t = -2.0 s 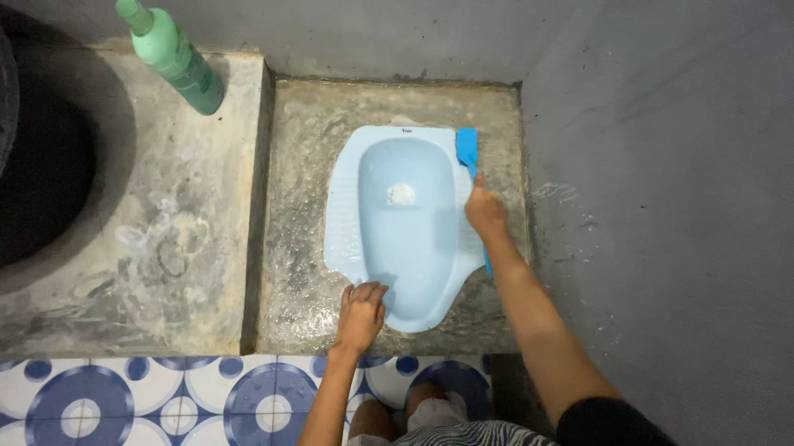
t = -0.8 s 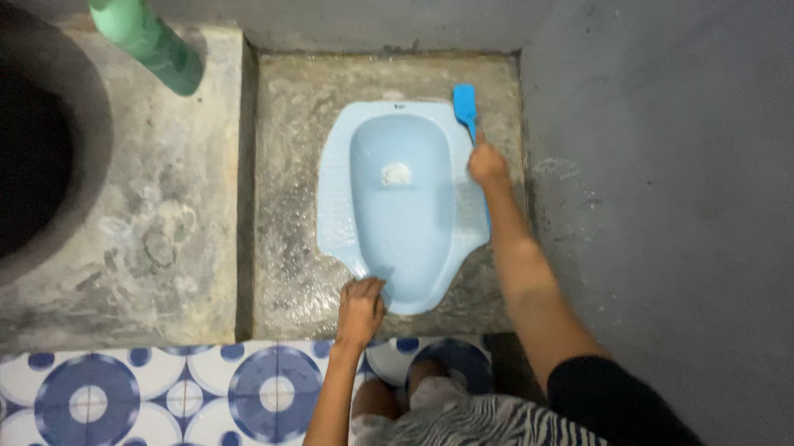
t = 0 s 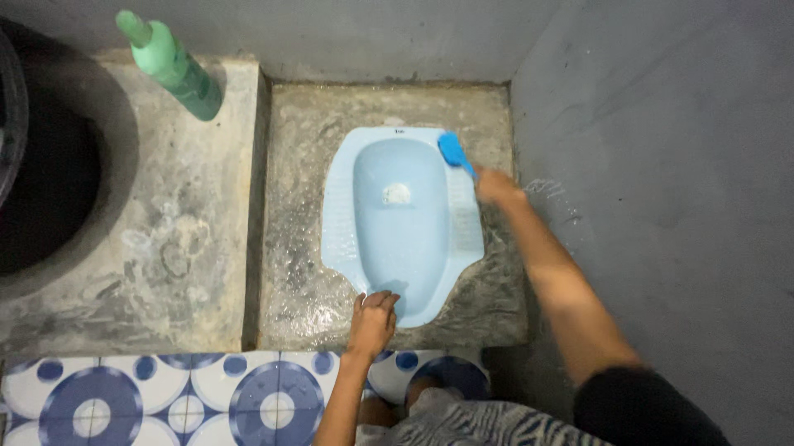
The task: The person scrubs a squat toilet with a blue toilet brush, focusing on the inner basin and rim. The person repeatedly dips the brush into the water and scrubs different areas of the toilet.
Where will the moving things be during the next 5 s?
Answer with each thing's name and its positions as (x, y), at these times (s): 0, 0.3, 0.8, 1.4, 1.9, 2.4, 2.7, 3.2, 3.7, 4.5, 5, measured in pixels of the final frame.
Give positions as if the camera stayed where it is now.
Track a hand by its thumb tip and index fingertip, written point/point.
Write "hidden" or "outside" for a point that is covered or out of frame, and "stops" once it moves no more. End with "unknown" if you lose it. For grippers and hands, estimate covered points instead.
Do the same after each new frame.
blue toilet brush: (469, 168) (459, 169) (474, 193) (348, 201) (371, 197) (367, 228) (379, 220) (402, 264) (378, 215) (403, 192) (382, 181)
left hand: (391, 312)/(396, 294) (397, 305)/(402, 288) (392, 310)/(397, 294) (352, 323)/(352, 306) (335, 318)/(336, 302) (327, 321)/(333, 302) (326, 329)/(337, 303) (318, 348)/(329, 314) (325, 340)/(338, 314) (325, 327)/(335, 306) (309, 329)/(317, 306)
right hand: (480, 180)/(477, 168) (473, 179)/(468, 168) (484, 209)/(482, 189) (373, 212)/(364, 194) (398, 209)/(384, 193) (392, 241)/(376, 227) (399, 223)/(385, 209) (411, 282)/(405, 263) (382, 227)/(381, 212) (403, 200)/(402, 189) (379, 190)/(375, 182)

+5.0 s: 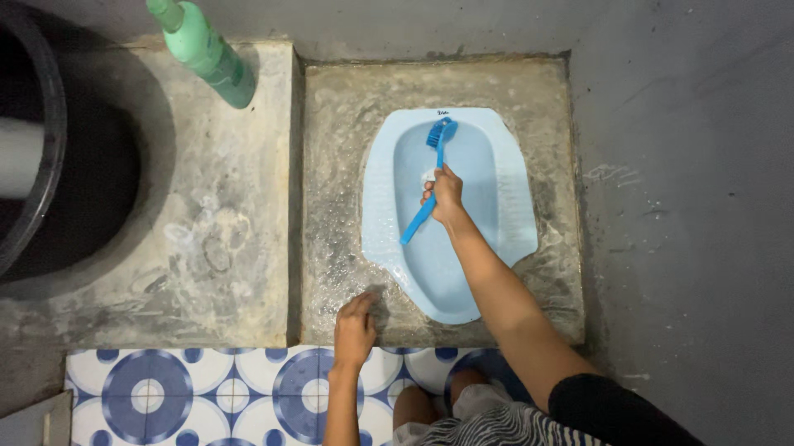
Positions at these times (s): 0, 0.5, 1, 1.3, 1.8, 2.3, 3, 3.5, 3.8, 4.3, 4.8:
blue toilet brush: (440, 162) (437, 215) (519, 151) (494, 149) (424, 182) (548, 95) (508, 157) (488, 166) (484, 163) (497, 158) (514, 251)
left hand: (366, 317)/(374, 294) (356, 323)/(365, 300) (361, 323)/(368, 301) (366, 324)/(372, 302) (375, 323)/(379, 301) (399, 325)/(403, 305) (384, 338)/(386, 316) (383, 349)/(387, 327) (399, 321)/(404, 303) (407, 325)/(410, 309) (412, 335)/(419, 315)
right hand: (436, 172)/(432, 162) (440, 221)/(438, 207) (515, 142)/(481, 145) (501, 132)/(468, 144) (429, 189)/(430, 189) (512, 129)/(516, 128) (482, 175)/(482, 170) (498, 161)/(501, 162) (495, 155)/(499, 154) (496, 147)/(498, 145) (522, 241)/(525, 243)

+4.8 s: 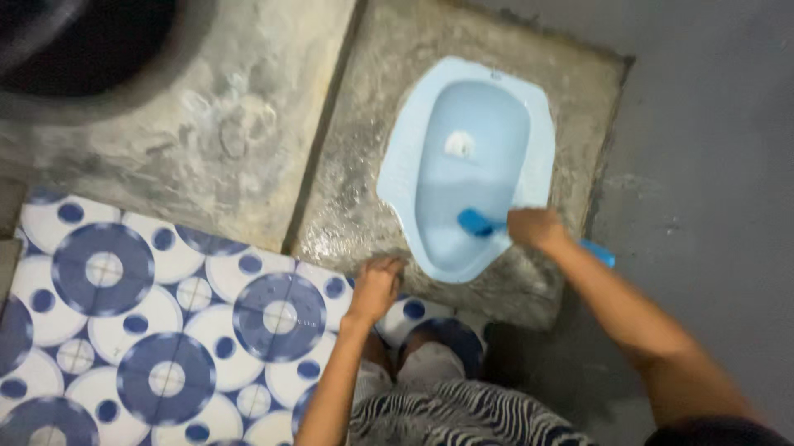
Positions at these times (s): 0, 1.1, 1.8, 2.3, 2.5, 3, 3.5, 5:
blue toilet brush: (502, 225) (451, 218) (454, 213) (453, 201) (462, 176) (444, 158) (409, 146) (444, 181)
left hand: (393, 277)/(404, 260) (369, 280)/(381, 266) (386, 283)/(401, 269) (373, 278)/(392, 265) (371, 275)/(390, 261) (380, 263)/(395, 250) (378, 258)/(392, 245) (370, 282)/(384, 269)
right hand: (514, 218)/(515, 220) (462, 240)/(463, 219) (455, 238)/(460, 217) (455, 223)/(458, 204) (465, 197)/(467, 187) (445, 169)/(443, 170) (413, 166)/(413, 165) (450, 200)/(452, 187)

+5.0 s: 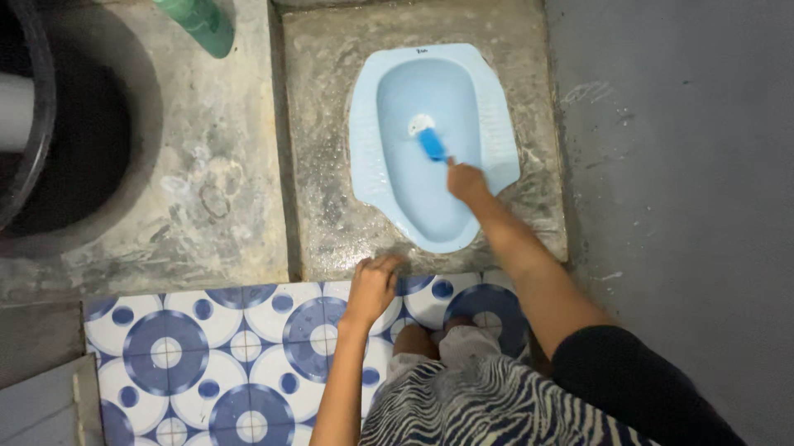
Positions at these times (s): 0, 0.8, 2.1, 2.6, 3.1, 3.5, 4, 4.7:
blue toilet brush: (444, 159) (453, 212) (462, 214) (473, 243) (437, 222) (516, 221) (529, 220) (517, 208)
left hand: (391, 277)/(400, 261) (397, 252)/(402, 238) (372, 280)/(381, 262) (375, 281)/(383, 264) (401, 280)/(409, 263) (424, 269)/(432, 254) (425, 270)/(439, 255) (435, 267)/(444, 252)
right hand: (455, 174)/(455, 161) (467, 238)/(463, 210) (471, 221)/(465, 211) (480, 245)/(468, 233) (452, 233)/(442, 218) (519, 233)/(516, 225) (530, 241)/(531, 220) (528, 220)/(531, 201)

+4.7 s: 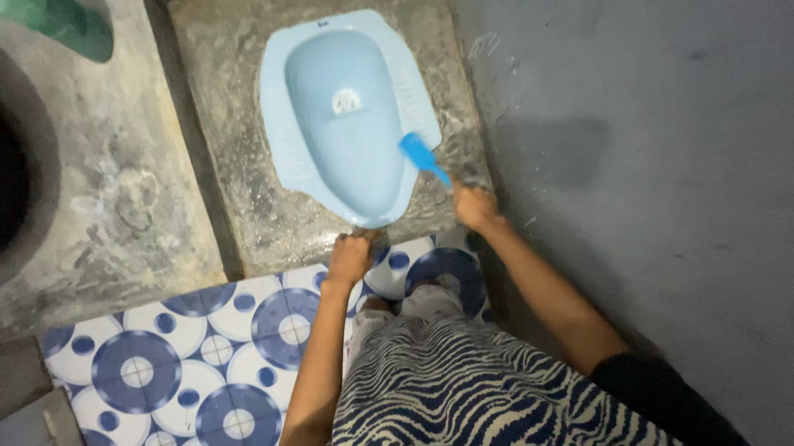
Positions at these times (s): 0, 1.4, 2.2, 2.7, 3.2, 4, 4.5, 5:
blue toilet brush: (444, 178) (450, 136) (414, 56) (377, 43) (403, 15) (431, 3) (359, 16) outside
left hand: (369, 248)/(377, 231) (366, 239)/(374, 220) (340, 231)/(344, 215) (321, 249)/(325, 235) (311, 256)/(316, 238) (333, 237)/(340, 221) (329, 218)/(336, 201) (332, 215)/(342, 198)
right hand: (456, 189)/(457, 170) (459, 150)/(459, 133) (423, 76)/(425, 61) (387, 63)/(388, 46) (400, 36)/(400, 26) (436, 32)/outside (367, 48)/(371, 31) (430, 20)/(433, 14)

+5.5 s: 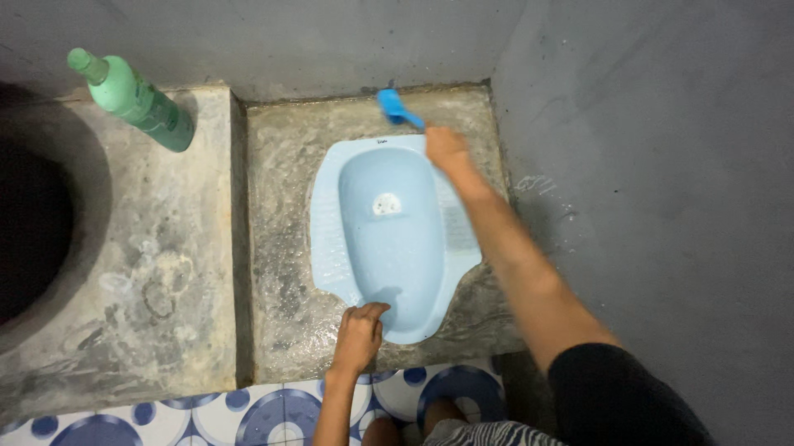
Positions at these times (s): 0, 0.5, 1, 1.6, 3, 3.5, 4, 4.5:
blue toilet brush: (418, 123) (476, 199) (465, 185) (475, 202) (515, 225) (517, 180) (495, 228) (493, 270)
left hand: (376, 322)/(387, 307) (392, 324)/(404, 308) (410, 325)/(423, 310) (410, 334)/(423, 321) (427, 333)/(441, 321) (426, 338)/(439, 324) (416, 339)/(428, 326) (406, 342)/(419, 327)
right hand: (431, 136)/(432, 134) (488, 224)/(491, 202) (478, 213)/(474, 188) (474, 228)/(479, 202) (518, 247)/(525, 229) (519, 216)/(527, 188) (500, 246)/(503, 241) (492, 289)/(503, 282)

